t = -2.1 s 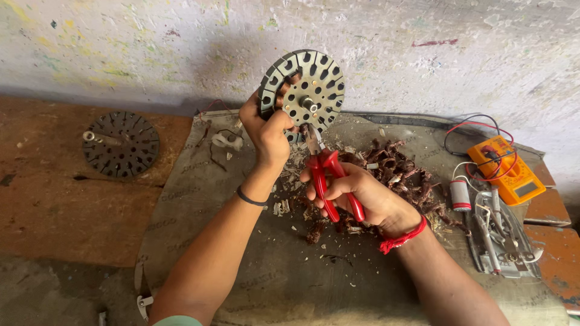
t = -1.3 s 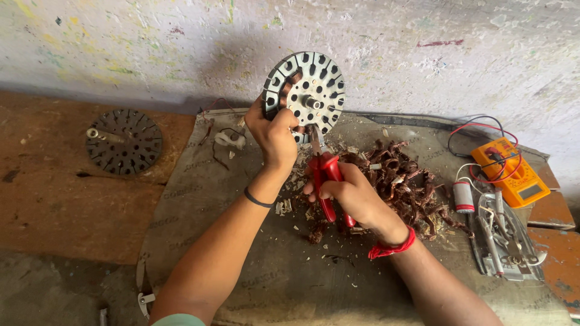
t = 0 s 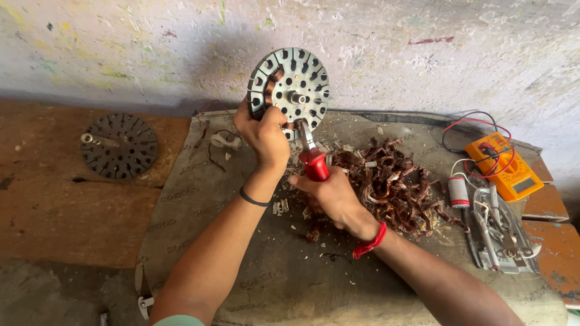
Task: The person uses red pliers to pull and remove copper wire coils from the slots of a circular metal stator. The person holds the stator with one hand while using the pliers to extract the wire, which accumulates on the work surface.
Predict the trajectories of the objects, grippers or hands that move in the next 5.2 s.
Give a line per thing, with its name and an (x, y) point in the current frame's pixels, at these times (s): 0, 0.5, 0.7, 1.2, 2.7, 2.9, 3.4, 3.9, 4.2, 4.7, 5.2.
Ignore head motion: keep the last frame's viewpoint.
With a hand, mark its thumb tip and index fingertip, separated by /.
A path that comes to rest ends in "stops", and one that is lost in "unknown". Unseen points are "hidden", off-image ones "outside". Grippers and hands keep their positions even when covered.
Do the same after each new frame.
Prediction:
circular metal stator with shaft and copper coils: (290, 92) (280, 89) (283, 90) (287, 91) (301, 95) (303, 97) (299, 96) stops
red-handled pliers: (314, 163) (321, 149) (320, 157) (318, 162) (323, 168) stops
left hand: (275, 113)/(274, 108) (265, 110)/(263, 104) (268, 111)/(269, 108) (272, 113)/(270, 115) (281, 113)/(283, 106) (283, 114)/(286, 108) (281, 116)/(281, 111) stops
right hand: (293, 181)/(302, 183) (335, 163)/(340, 149) (330, 176)/(335, 176) (325, 185)/(312, 178) (329, 192)/(308, 166) (329, 193)/(308, 166) (325, 193)/(303, 169) (324, 195)/(305, 177) (321, 194)/(305, 178) (297, 183)/(306, 182) (323, 188)/(307, 180)

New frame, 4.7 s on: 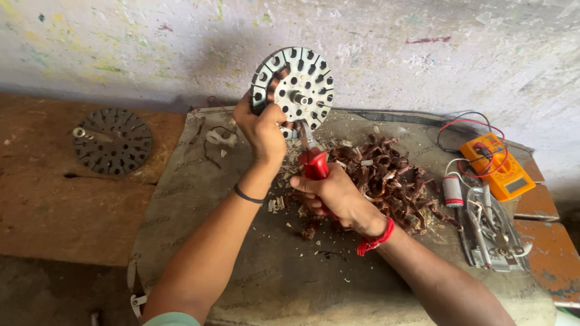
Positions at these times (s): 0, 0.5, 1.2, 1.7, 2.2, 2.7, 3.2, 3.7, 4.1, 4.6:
circular metal stator with shaft and copper coils: (294, 92) (290, 94) (290, 94) (291, 95) (283, 90) (279, 88) (272, 91) (273, 85) (278, 86) (281, 89)
red-handled pliers: (314, 164) (314, 165) (314, 166) (316, 164) (310, 162) (311, 152) (315, 143) (311, 148) (312, 147) (317, 149)
left hand: (275, 110)/(275, 107) (274, 111)/(273, 107) (274, 112)/(274, 112) (275, 111)/(275, 110) (270, 111)/(270, 107) (266, 108)/(270, 101) (262, 108)/(261, 108) (259, 105)/(259, 102) (266, 108)/(264, 105) (267, 109)/(267, 108)
right hand: (291, 180)/(300, 180) (317, 185)/(301, 178) (317, 188)/(299, 173) (313, 183)/(303, 177) (308, 183)/(298, 177) (300, 178)/(316, 186) (329, 162)/(328, 166) (322, 161)/(330, 166) (319, 150)/(326, 163) (322, 154)/(332, 161)

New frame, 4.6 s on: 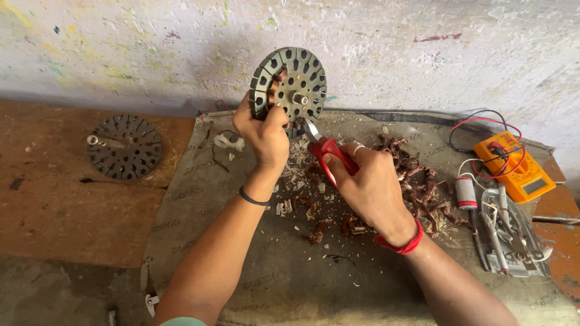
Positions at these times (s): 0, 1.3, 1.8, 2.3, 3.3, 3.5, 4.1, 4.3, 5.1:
circular metal stator with shaft and copper coils: (289, 91) (295, 89) (310, 96) (312, 98) (303, 93) (298, 92) (304, 92) (299, 94) (297, 92)
red-handled pliers: (325, 152) (321, 154) (337, 169) (342, 169) (327, 159) (329, 149) (332, 152) (330, 148) (324, 158)
left hand: (274, 112)/(274, 111) (279, 110)/(281, 101) (291, 119)/(295, 105) (292, 120)/(296, 108) (290, 110)/(292, 107) (285, 104)/(289, 100) (291, 105)/(293, 104) (286, 105)/(288, 109) (281, 105)/(278, 104)
right hand: (330, 157)/(341, 164) (333, 169)/(319, 159) (342, 188)/(321, 169) (355, 187)/(313, 164) (309, 176)/(321, 178) (339, 162)/(336, 149) (333, 167)/(334, 165) (333, 161)/(337, 167) (328, 167)/(319, 179)

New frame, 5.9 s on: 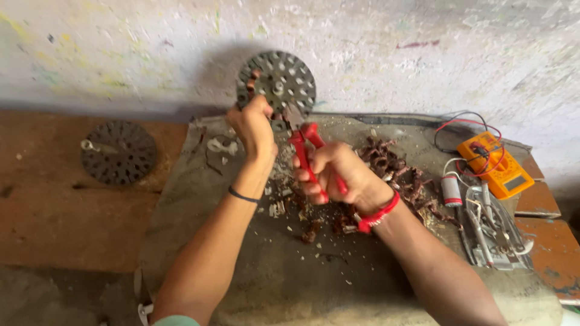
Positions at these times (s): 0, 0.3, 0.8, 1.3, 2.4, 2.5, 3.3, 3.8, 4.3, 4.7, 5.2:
circular metal stator with shaft and copper coils: (277, 89) (277, 83) (274, 90) (266, 88) (285, 92) (285, 94) (277, 95) (309, 100) (321, 108) (317, 105) (317, 104)
red-handled pliers: (308, 145) (311, 137) (307, 132) (313, 146) (307, 139) (306, 144) (329, 141) (325, 156) stops
left hand: (263, 100)/(263, 107) (266, 99)/(270, 104) (263, 105)/(256, 112) (253, 102)/(250, 102) (270, 108)/(269, 111) (270, 108)/(269, 109) (257, 105)/(263, 104) (285, 112)/(306, 109) (295, 117)/(309, 110) (290, 118)/(305, 110) (291, 117)/(308, 101)
right hand: (316, 166)/(303, 164) (323, 154)/(329, 147) (326, 147)/(326, 130) (327, 166)/(322, 162) (322, 157)/(317, 124) (321, 157)/(319, 129) (344, 146)/(343, 145) (321, 139)/(327, 123) (325, 146)/(328, 138) (324, 149)/(319, 135) (316, 150)/(319, 134)

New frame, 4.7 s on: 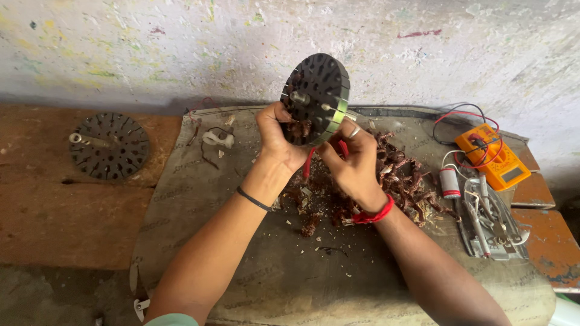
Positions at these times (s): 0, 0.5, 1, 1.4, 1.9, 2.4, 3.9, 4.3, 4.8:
circular metal stator with shaft and copper coils: (315, 100) (315, 98) (338, 103) (317, 121) (277, 119) (282, 125) (286, 136) (283, 125) (292, 139)
left hand: (288, 113)/(303, 105) (289, 112)/(306, 96) (292, 80)/(306, 105) (289, 75)/(323, 100) (252, 85)/(268, 86) (278, 94)/(288, 87) (288, 101)/(308, 100) (273, 91)/(300, 83) (292, 103)/(312, 97)
right hand: (323, 144)/(318, 131) (315, 146)/(318, 130) (373, 113)/(369, 118) (337, 133)/(342, 134) (321, 143)/(318, 124) (302, 163)/(297, 147) (298, 173)/(307, 161) (301, 158)/(298, 145) (302, 173)/(313, 160)

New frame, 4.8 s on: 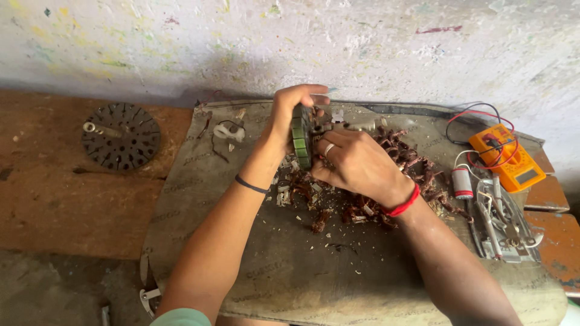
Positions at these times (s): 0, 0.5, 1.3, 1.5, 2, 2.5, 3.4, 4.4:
circular metal stator with shaft and copper coils: (304, 134) (297, 124) (300, 121) (303, 122) (308, 130) (290, 116) (288, 119) (300, 123)
small copper wire coil: hidden hidden (324, 139) (324, 131) (360, 119) (367, 139) hidden hidden
left hand: (306, 98)/(326, 92) (293, 87)/(316, 79) (281, 87)/(292, 83) (284, 87)/(294, 87) (295, 95)/(300, 102) (266, 86)/(281, 86) (266, 83)/(269, 90) (287, 92)/(285, 89)
right hand: (315, 169)/(326, 156) (323, 156)/(316, 138) (330, 138)/(326, 128) (336, 136)/(329, 128) (378, 104)/(370, 108) (367, 146)/(369, 147) (309, 166)/(322, 139) (329, 133)/(329, 127)

